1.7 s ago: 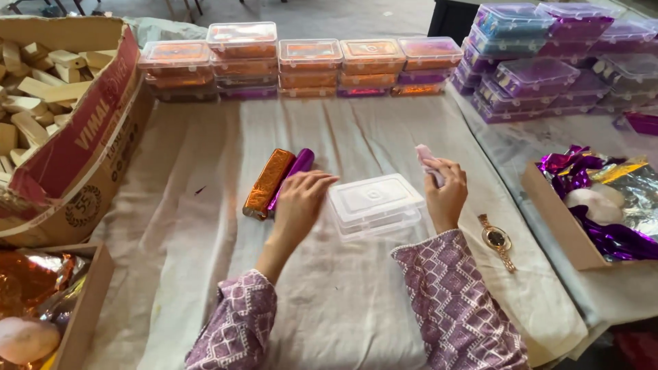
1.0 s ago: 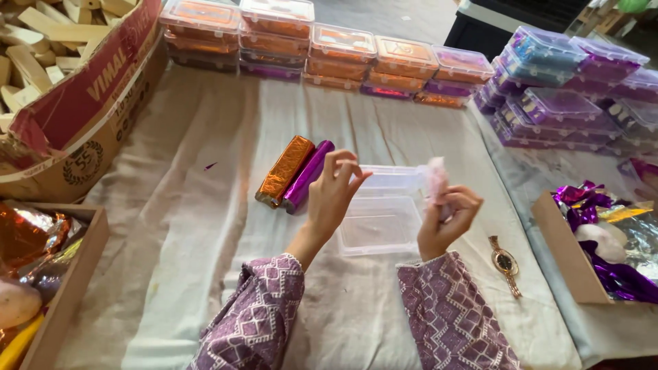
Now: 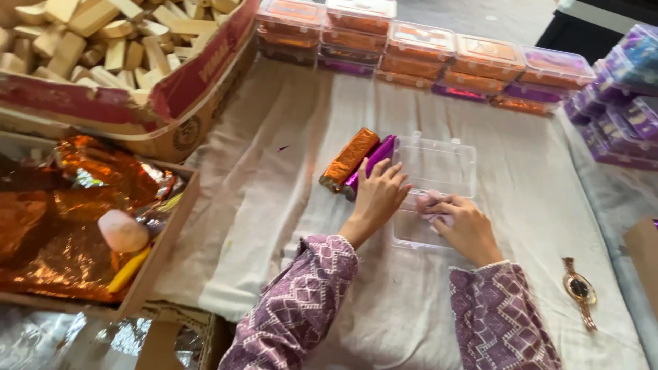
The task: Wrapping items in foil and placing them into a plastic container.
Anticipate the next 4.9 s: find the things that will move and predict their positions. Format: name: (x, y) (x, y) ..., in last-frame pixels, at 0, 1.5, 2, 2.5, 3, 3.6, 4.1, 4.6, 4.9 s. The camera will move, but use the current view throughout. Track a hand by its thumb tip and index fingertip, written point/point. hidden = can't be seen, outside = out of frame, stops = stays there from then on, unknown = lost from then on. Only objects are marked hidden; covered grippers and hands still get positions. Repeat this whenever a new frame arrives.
small pink cloth: (432, 207) (433, 218) (427, 211) (424, 209) (426, 208) (410, 216) (447, 234) (410, 224) (446, 220)
pink rounded lump: (123, 230) outside (54, 223) (103, 238) stops
left hand: (412, 185)/(405, 174) (44, 197)/outside (139, 203)/(90, 166) (417, 296)/(434, 232) (409, 254)/(411, 191) (410, 249)/(401, 180) (413, 248)/(401, 178) (409, 250)/(403, 184) (410, 251)/(404, 187)
right hand: (433, 221)/(430, 212) (434, 224)/(427, 213) (430, 223)/(427, 213) (432, 221)/(428, 209) (430, 221)/(426, 211) (408, 218)/(403, 211) (462, 235)/(448, 235) (418, 215)/(412, 210) (450, 214)/(449, 215)

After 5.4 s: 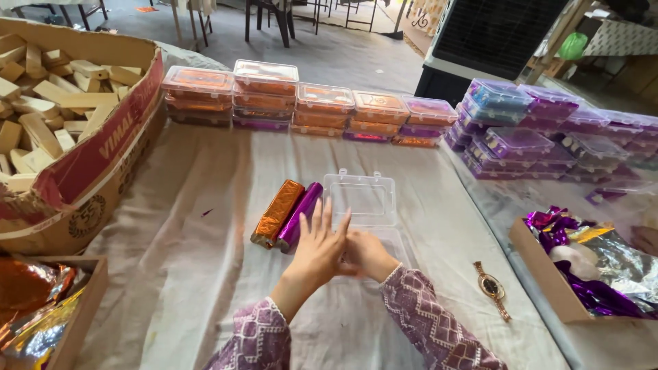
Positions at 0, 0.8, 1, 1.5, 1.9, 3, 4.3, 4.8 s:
small pink cloth: (374, 252) (358, 260) (375, 256) (355, 240) (336, 240) (334, 264) hidden (336, 256)
left hand: (361, 274)/(346, 205) (362, 295)/(345, 270) (348, 287)/(337, 275) (347, 278)/(328, 219) (350, 279)/(330, 220) (348, 282)/(325, 229) stops
right hand: (338, 255)/(333, 243) (358, 255)/(352, 252) (372, 249)/(374, 245) (364, 243)/(360, 240) (347, 248)/(342, 243) (338, 257)/(331, 259) (371, 244)/(371, 243) (349, 264)/(342, 269)

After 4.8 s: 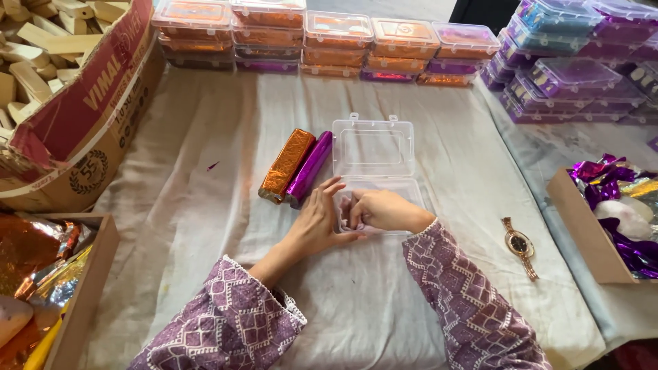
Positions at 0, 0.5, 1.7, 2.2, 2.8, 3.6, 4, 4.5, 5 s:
small pink cloth: (350, 211) (362, 212) (347, 210) (370, 199) (346, 211) (346, 201) (382, 203) (346, 213) (368, 196)
right hand: (363, 219)/(356, 224) (374, 219)/(367, 222) (355, 208)/(345, 205) (376, 199)/(370, 198) (359, 221)/(359, 220) (351, 200)/(348, 198) (386, 200)/(388, 198) (352, 210)/(344, 208) (373, 206)/(367, 197)

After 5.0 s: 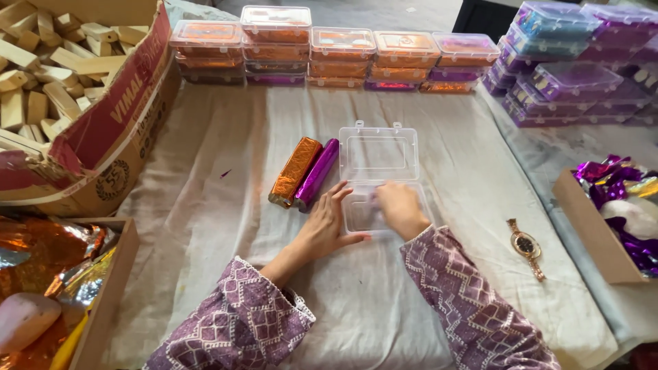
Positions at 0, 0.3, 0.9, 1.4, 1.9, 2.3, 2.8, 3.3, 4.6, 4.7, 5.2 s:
clear plastic hinged box: (382, 183) (381, 182) (379, 185) (381, 182) (381, 181) (391, 186) (398, 193) (388, 192) (388, 183) stops
small pink cloth: (375, 200) (354, 218) (368, 214) (368, 202) (371, 216) (354, 211) (320, 204) (209, 103) (231, 157) stops
left hand: (368, 237)/(346, 186) (365, 239)/(346, 187) (367, 238)/(347, 186) (366, 237)/(344, 187) (366, 237)/(345, 186) (364, 239)/(344, 184) (336, 196)/(325, 185) (226, 101)/(199, 83) (330, 171)/(327, 166) (333, 173)/(330, 164) (334, 174)/(332, 156)
right hand: (380, 210)/(374, 201) (361, 219)/(357, 223) (377, 217)/(375, 217) (370, 201)/(371, 198) (376, 221)/(371, 222) (358, 205)/(347, 201) (363, 214)/(369, 190) (373, 203)/(378, 200) (353, 229)/(360, 222) stops

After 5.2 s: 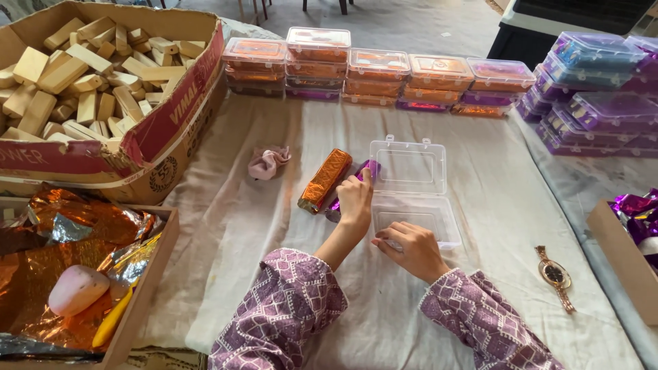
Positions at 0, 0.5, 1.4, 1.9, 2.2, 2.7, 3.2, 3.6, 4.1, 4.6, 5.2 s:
purple foil-wrapped roll: (356, 185) (359, 184) (349, 152) (418, 178) (428, 176) (449, 174) (437, 176) (420, 218) (419, 228) (421, 232) (414, 234)
left hand: (360, 188)/(360, 171) (360, 200)/(356, 172) (352, 168)/(330, 136) (415, 190)/(392, 162) (428, 192)/(402, 163) (443, 195)/(417, 161) (433, 176)/(412, 136) (410, 214)/(401, 179) (404, 234)/(405, 213) (406, 254)/(400, 217) (377, 181)/(371, 164)
right hand: (375, 242)/(381, 238) (376, 242)/(381, 238) (381, 232)/(383, 224) (422, 199)/(420, 188) (434, 196)/(428, 189) (449, 192)/(424, 182) (456, 191)/(447, 182) (434, 221)/(432, 205) (432, 237)/(433, 223) (435, 210)/(436, 208) (448, 198)/(449, 199)

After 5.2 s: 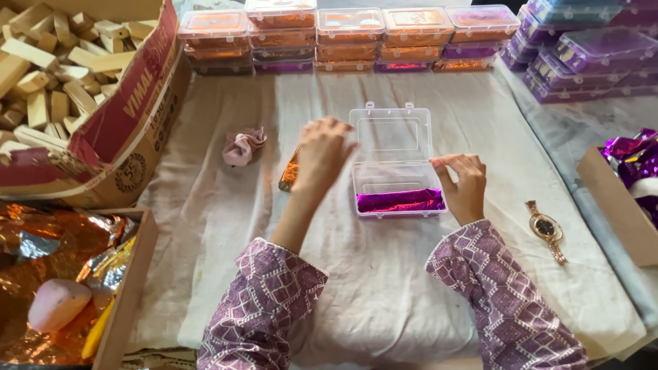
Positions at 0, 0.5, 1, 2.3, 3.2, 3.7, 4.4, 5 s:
orange foil-wrapped roll: (291, 171) (311, 149) (311, 140) (411, 143) (421, 152) (408, 166) (392, 178) (394, 175)
left hand: (359, 149)/(352, 131) (320, 165)/(291, 127) (311, 149)/(294, 125) (429, 159)/(402, 135) (430, 172)/(411, 131) (399, 153)/(386, 137) (382, 168)/(374, 165) (385, 183)/(376, 169)
right hand: (434, 161)/(435, 161) (430, 165)/(433, 165) (430, 162)/(433, 163) (438, 159)/(410, 146) (444, 162)/(431, 154) (433, 164)/(435, 154) (414, 172)/(416, 164) (412, 171)/(413, 165)

